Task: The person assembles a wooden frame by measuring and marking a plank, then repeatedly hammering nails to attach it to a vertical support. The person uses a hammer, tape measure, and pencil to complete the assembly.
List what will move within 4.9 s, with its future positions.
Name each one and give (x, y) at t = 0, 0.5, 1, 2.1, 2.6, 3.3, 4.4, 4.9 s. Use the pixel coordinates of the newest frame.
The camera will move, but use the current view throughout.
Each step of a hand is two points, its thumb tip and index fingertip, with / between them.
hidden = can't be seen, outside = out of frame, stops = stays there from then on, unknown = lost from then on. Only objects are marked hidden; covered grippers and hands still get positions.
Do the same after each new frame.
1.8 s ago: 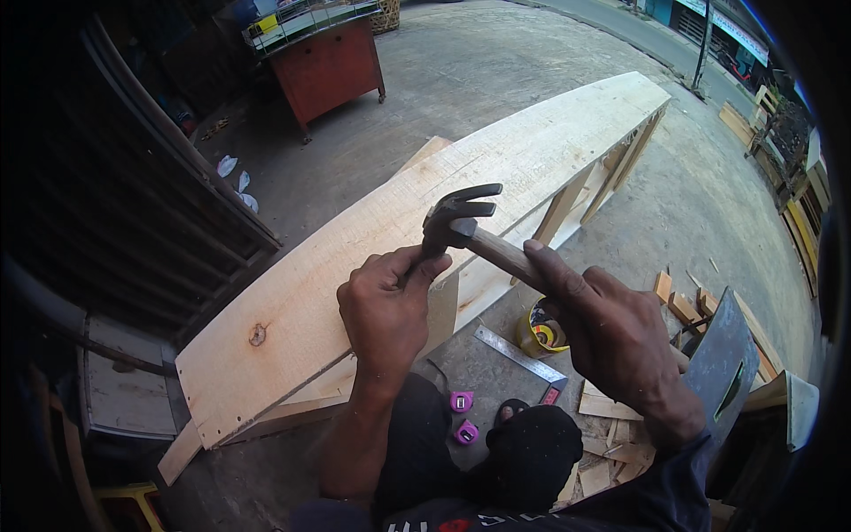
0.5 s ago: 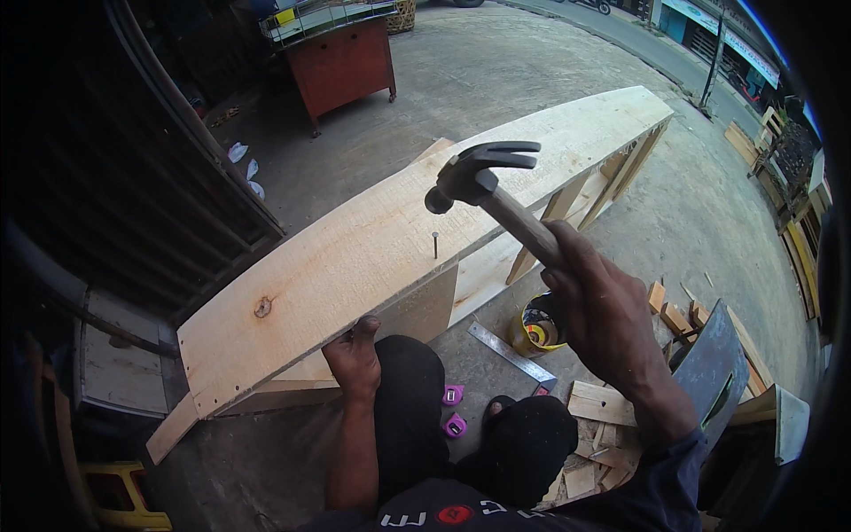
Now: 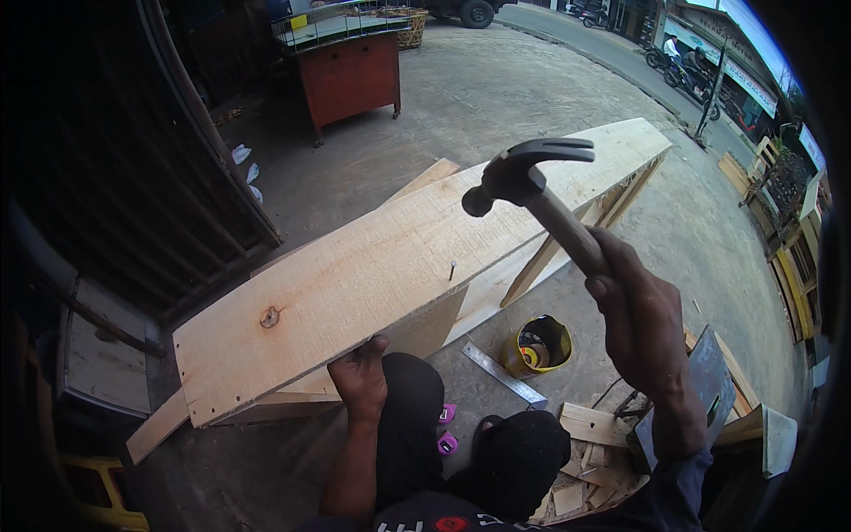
claw hammer with wooden handle: (558, 221) (537, 249) (641, 196) (479, 409) (486, 402) (486, 402) (482, 407) (546, 303)
left hand: (380, 335)/(365, 325) (385, 337)/(372, 334) (388, 341)/(371, 330) (334, 343)/(334, 318) (342, 346)/(345, 379) (368, 360)/(364, 365) (392, 294)/(380, 288) (404, 298)/(392, 288)
right hand: (593, 276)/(594, 231) (572, 304)/(576, 259) (596, 280)/(611, 237) (483, 431)/(491, 422) (524, 350)/(522, 347) (531, 332)/(533, 329) (490, 426)/(497, 416) (548, 347)/(552, 301)

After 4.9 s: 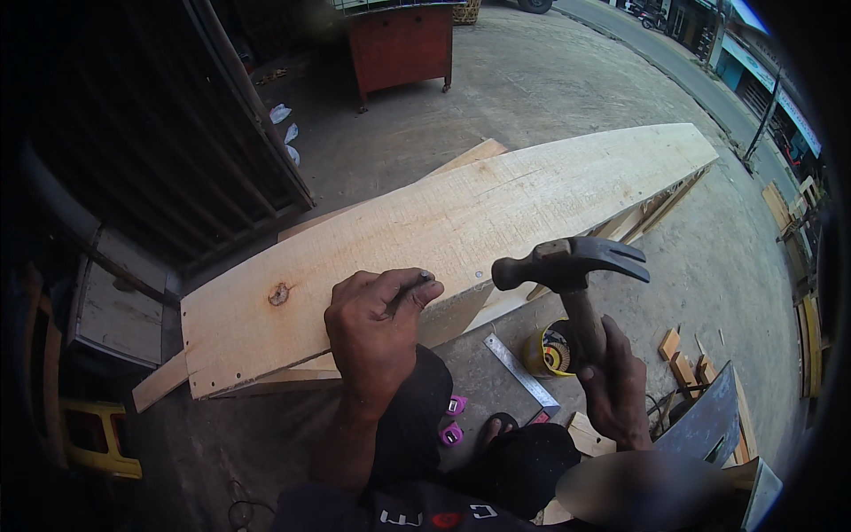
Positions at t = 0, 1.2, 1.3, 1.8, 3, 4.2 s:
claw hammer with wooden handle: (582, 317) (764, 254) (587, 269) (582, 241) (544, 359) (499, 402)
left hand: (431, 288)/(420, 275) (382, 328)/(384, 360) (382, 327)/(388, 358) (392, 325)/(394, 331) (388, 334)/(376, 321) (415, 395)/(397, 377)
right hand: (575, 364)/(589, 315) (636, 342)/(674, 257) (636, 344)/(657, 270) (614, 337)/(624, 272) (547, 391)/(557, 374) (555, 342)/(559, 330)

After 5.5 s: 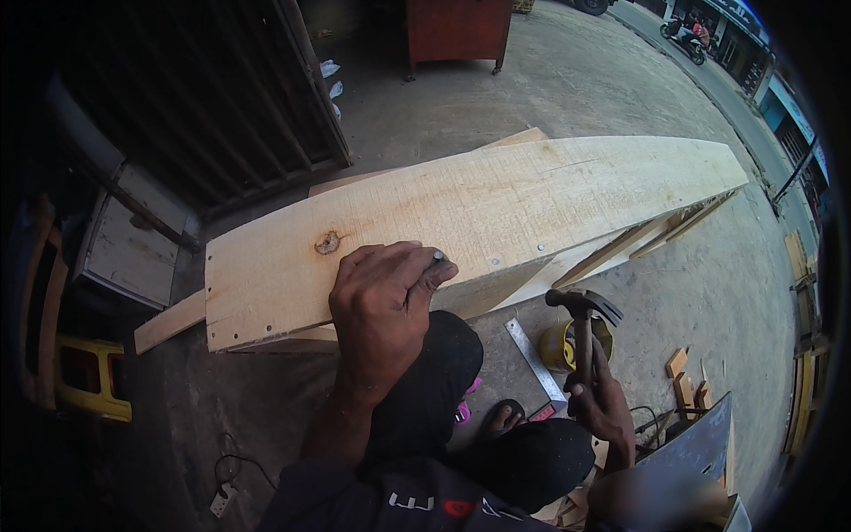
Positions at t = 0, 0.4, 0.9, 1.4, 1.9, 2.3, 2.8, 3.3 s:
claw hammer with wooden handle: (584, 346) (607, 306) (536, 286) (543, 281) (533, 263) (713, 198) (541, 275) (538, 300)
left hand: (440, 268)/(432, 256) (445, 268)/(439, 256) (447, 281)/(436, 265) (492, 291)/(461, 263) (486, 276)/(455, 249) (487, 280)/(458, 249) (489, 285)/(462, 256) (496, 294)/(468, 262)
right hand: (578, 389)/(585, 348) (605, 365)/(626, 285) (585, 357)/(572, 279) (580, 355)/(584, 279) (595, 339)/(598, 260) (644, 300)/(667, 199) (591, 333)/(602, 282) (602, 365)/(620, 312)

